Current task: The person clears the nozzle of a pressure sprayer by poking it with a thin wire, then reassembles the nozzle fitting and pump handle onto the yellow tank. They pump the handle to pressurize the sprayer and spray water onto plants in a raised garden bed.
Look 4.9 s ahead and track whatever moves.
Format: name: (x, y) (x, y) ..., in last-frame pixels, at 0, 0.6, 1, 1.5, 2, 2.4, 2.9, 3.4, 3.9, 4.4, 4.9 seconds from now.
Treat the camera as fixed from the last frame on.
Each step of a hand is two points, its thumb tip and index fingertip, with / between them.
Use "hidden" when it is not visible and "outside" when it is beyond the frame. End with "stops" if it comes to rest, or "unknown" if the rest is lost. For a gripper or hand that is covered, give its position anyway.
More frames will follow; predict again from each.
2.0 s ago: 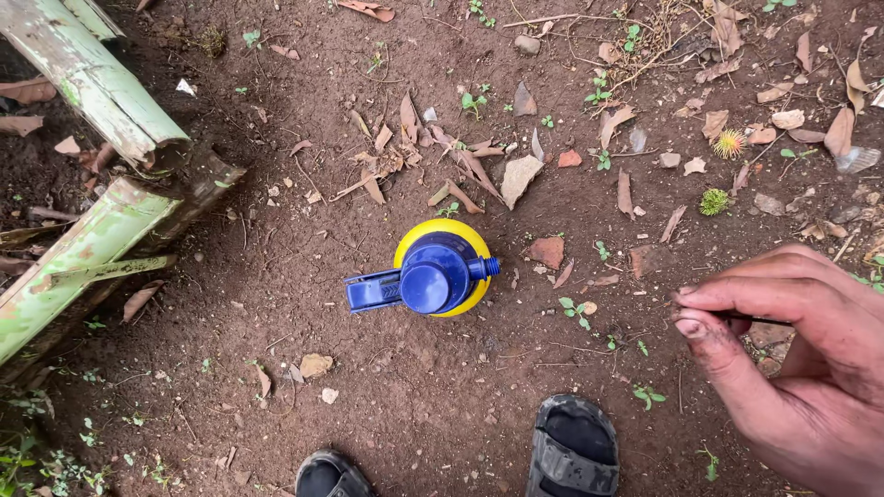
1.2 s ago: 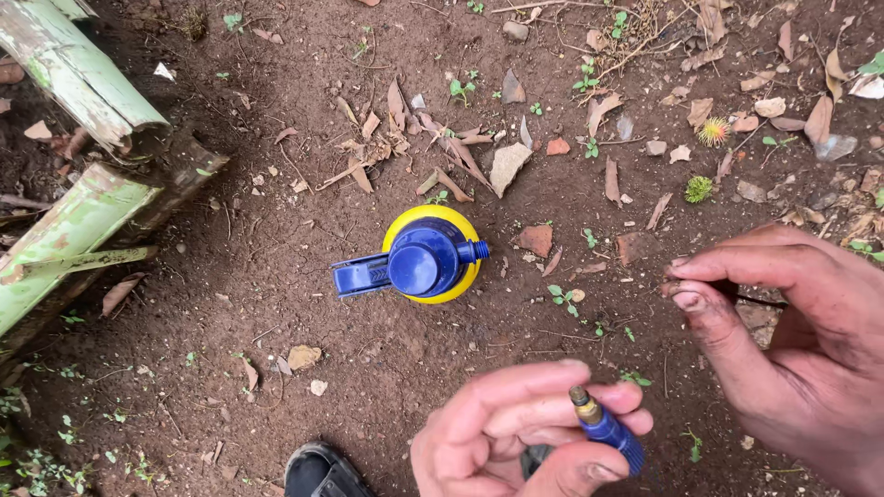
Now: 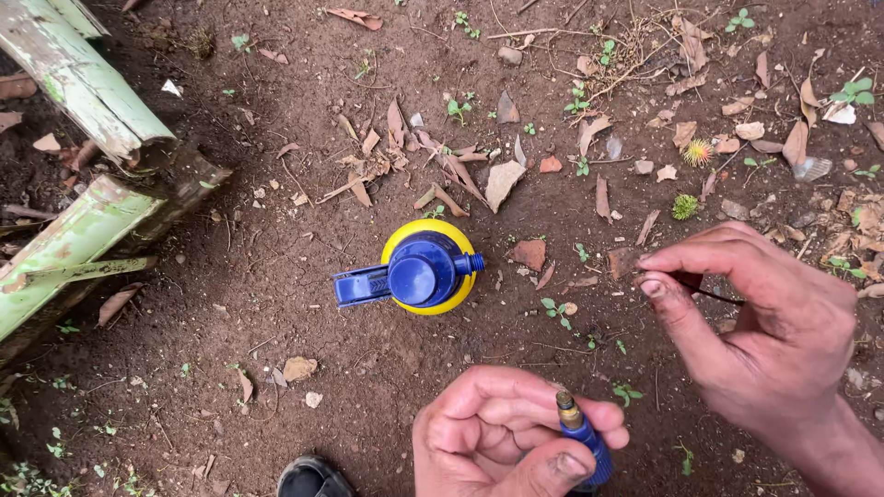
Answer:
blue nozzle with brass tip: (581, 436) (498, 410) (455, 404) (426, 362) (400, 324) (381, 296) (331, 269) (362, 253) (397, 266) (393, 257) (380, 239)
thin dark wire: (699, 290) (627, 287) (604, 271) (591, 253) (567, 221) (570, 229) (520, 245) (474, 260) (430, 274) (470, 259) (441, 247)
left hand: (573, 444)/(552, 399) (496, 421)/(501, 367) (417, 387)/(482, 368) (406, 417)/(478, 397) (384, 371)/(453, 365) (356, 294)/(392, 262) (307, 269)/(335, 238) (337, 258)/(358, 228) (369, 256)/(395, 235) (356, 244)/(395, 231) (344, 230)/(381, 214)
right hand: (652, 274)/(660, 253) (584, 269)/(588, 253) (560, 251)/(565, 235) (547, 240)/(547, 223) (527, 210)/(526, 188) (537, 214)/(536, 187) (423, 331)/(412, 293) (409, 294)/(404, 256) (474, 298)/(447, 266) (507, 282)/(519, 238) (472, 276)/(484, 251)

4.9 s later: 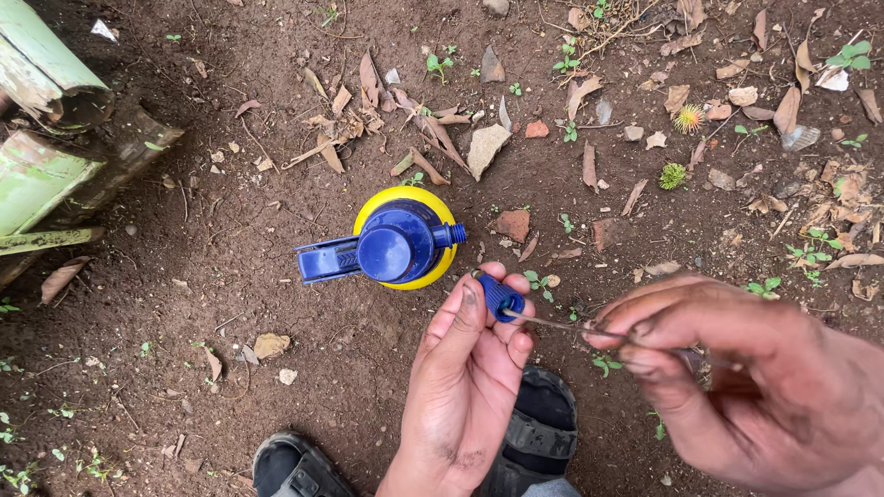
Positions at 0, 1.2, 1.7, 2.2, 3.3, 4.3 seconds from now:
blue nozzle with brass tip: (500, 297) (558, 297) (542, 291) (537, 292) (529, 279) (536, 274)
thin dark wire: (601, 331) (596, 302) hidden hidden (703, 295) hidden
left hand: (466, 289)/(497, 270) (534, 301)/(547, 273) (532, 300)/(528, 268) (530, 298)/(522, 271) (500, 274)/(531, 249) (525, 285)/(520, 259)
right hand: (642, 367)/(651, 341) (631, 339)/(622, 306) (605, 317)/(603, 288) (594, 314)/(591, 294) (718, 299)/(735, 289) (586, 288)/(579, 266)

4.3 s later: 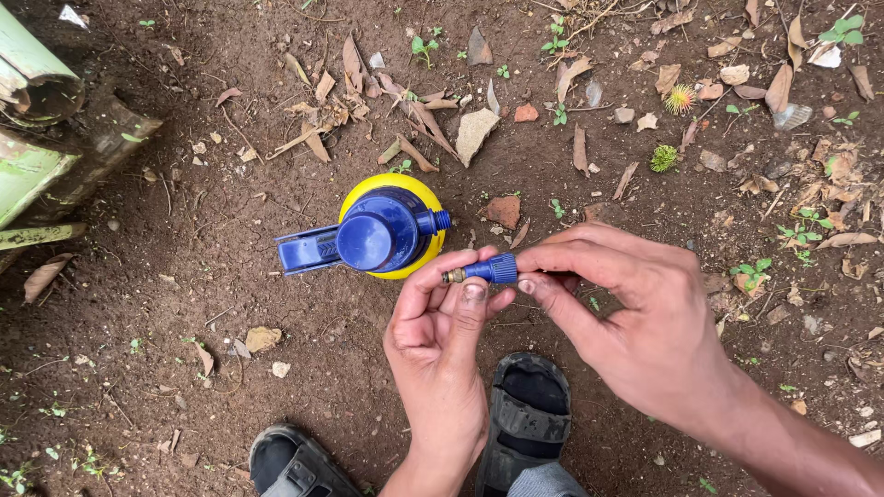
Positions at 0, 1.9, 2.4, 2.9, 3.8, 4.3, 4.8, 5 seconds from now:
blue nozzle with brass tip: (486, 271) (474, 268) (491, 214) (486, 225) (517, 342) (509, 345) (499, 361) (487, 352)
light brown twig: hidden hidden hidden outside (544, 362) (536, 361) (605, 364) (582, 358)
left hand: (473, 284)/(470, 255) (446, 262)/(470, 247) (482, 228)/(473, 227) (473, 235)/(481, 205) (519, 368)/(508, 322) (515, 362)/(506, 326) (496, 369)/(488, 339) (482, 363)/(475, 335)
right hand: (538, 286)/(530, 261) (564, 157)/(550, 145) unknown

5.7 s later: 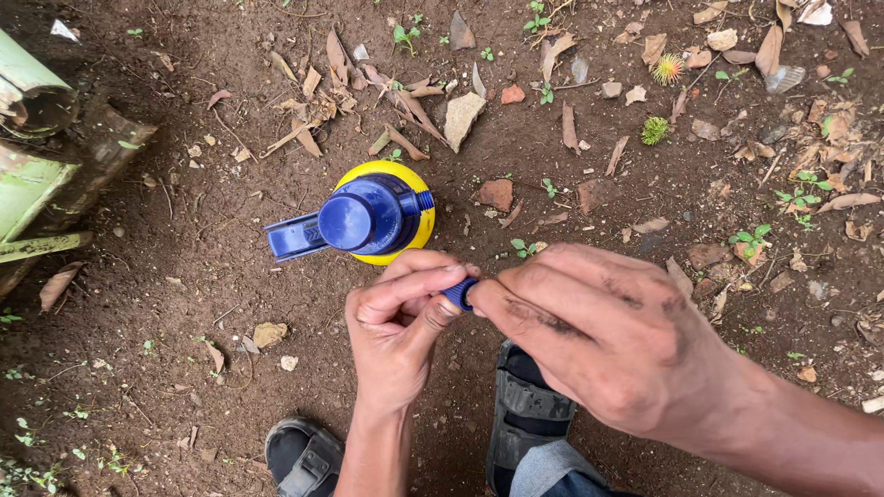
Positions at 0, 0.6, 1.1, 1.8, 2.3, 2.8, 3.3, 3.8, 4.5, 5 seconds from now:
blue nozzle with brass tip: (461, 293) (420, 296) (482, 282) (507, 304) (490, 311) (472, 318) (415, 300) (409, 302) stops
thin dark wire: hidden hidden hidden (542, 144) (514, 149) (603, 272) (573, 299) (436, 265) (450, 280) (449, 271)
left hand: (462, 299)/(461, 273) (409, 299)/(410, 264) (492, 289)/(478, 274) (515, 306)/(520, 271) unknown
right hand: (511, 331)/(485, 282) (550, 234)/(548, 216) (588, 174)/(580, 165) (553, 152)/(551, 144) (527, 167)/(523, 151) (606, 268)/(633, 230) (530, 273)/(490, 240) (499, 296)/(461, 257) (514, 298)/(473, 256) (472, 270)/(478, 251)

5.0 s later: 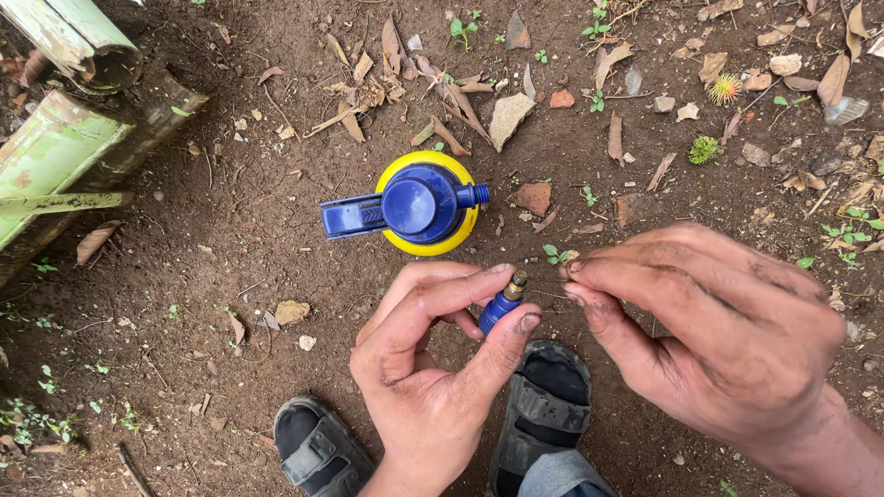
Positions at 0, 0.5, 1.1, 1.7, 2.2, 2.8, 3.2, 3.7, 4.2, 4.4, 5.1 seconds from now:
blue nozzle with brass tip: (503, 305) (494, 303) (493, 302) (467, 269) (513, 315) (517, 315) (521, 303) (504, 278) (507, 312) stops
thin dark wire: (555, 280) (542, 269) (612, 297) (578, 291) (548, 285) (546, 283) (551, 281) (549, 283) (547, 286) (543, 287) (538, 282)
left hand: (530, 322)/(501, 277) (525, 321)/(495, 276) (523, 304)/(497, 276) (477, 283)/(452, 243) (486, 307)/(521, 271) (496, 308)/(527, 271) (503, 304)/(524, 262) (510, 301)/(501, 250) (549, 330)/(510, 269) (550, 331)/(511, 271) (555, 327)/(505, 268)
right hand: (576, 282)/(592, 265) (568, 274)/(576, 257) (566, 295)/(574, 275) (559, 309)/(561, 288) (568, 288)/(583, 262) (569, 292)/(580, 266) (576, 280)/(583, 259) (584, 257)/(588, 230) (575, 283)/(576, 249) (571, 295)/(573, 262) (562, 298)/(572, 273)

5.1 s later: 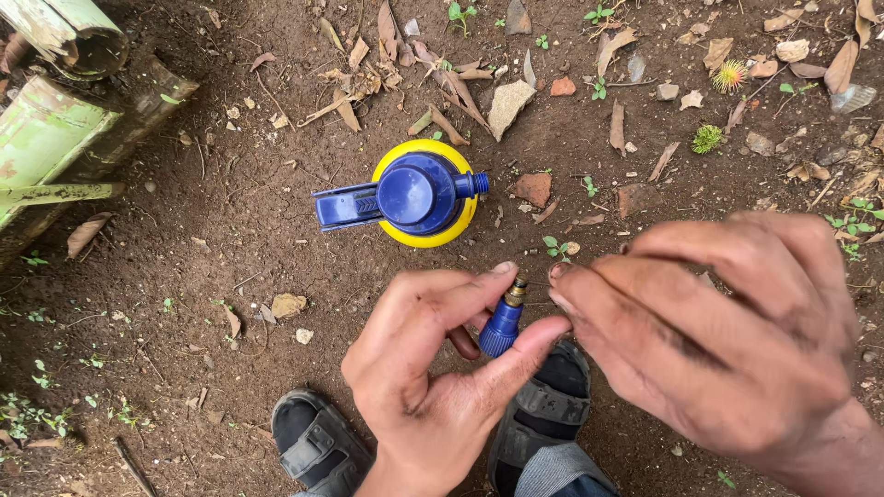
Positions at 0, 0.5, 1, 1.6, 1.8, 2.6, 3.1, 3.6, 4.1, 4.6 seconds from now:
blue nozzle with brass tip: (504, 319) (511, 324) (477, 303) (513, 295) (518, 300) (526, 302) (528, 292) (531, 289) (501, 284) (522, 309)
thin dark wire: (541, 286) (540, 287) (545, 278) (550, 267) (554, 269) (555, 274) (555, 268) (562, 273) (557, 271) (548, 275)
left hand: (559, 333)/(506, 271) (568, 331)/(505, 279) (514, 299)/(474, 266) (497, 295)/(501, 245) (498, 297)/(508, 252) (512, 308)/(515, 265) (513, 310)/(517, 267) (523, 310)/(519, 259) (508, 300)/(487, 258) (555, 342)/(506, 277)
right hand: (566, 303)/(578, 278) (556, 299)/(573, 278) (571, 282)/(578, 263) (573, 271)/(587, 242) (583, 280)/(594, 248) (582, 301)/(591, 272) (568, 280)/(579, 251) (576, 276)/(597, 265) (585, 269)/(597, 252) (566, 283)/(583, 256)

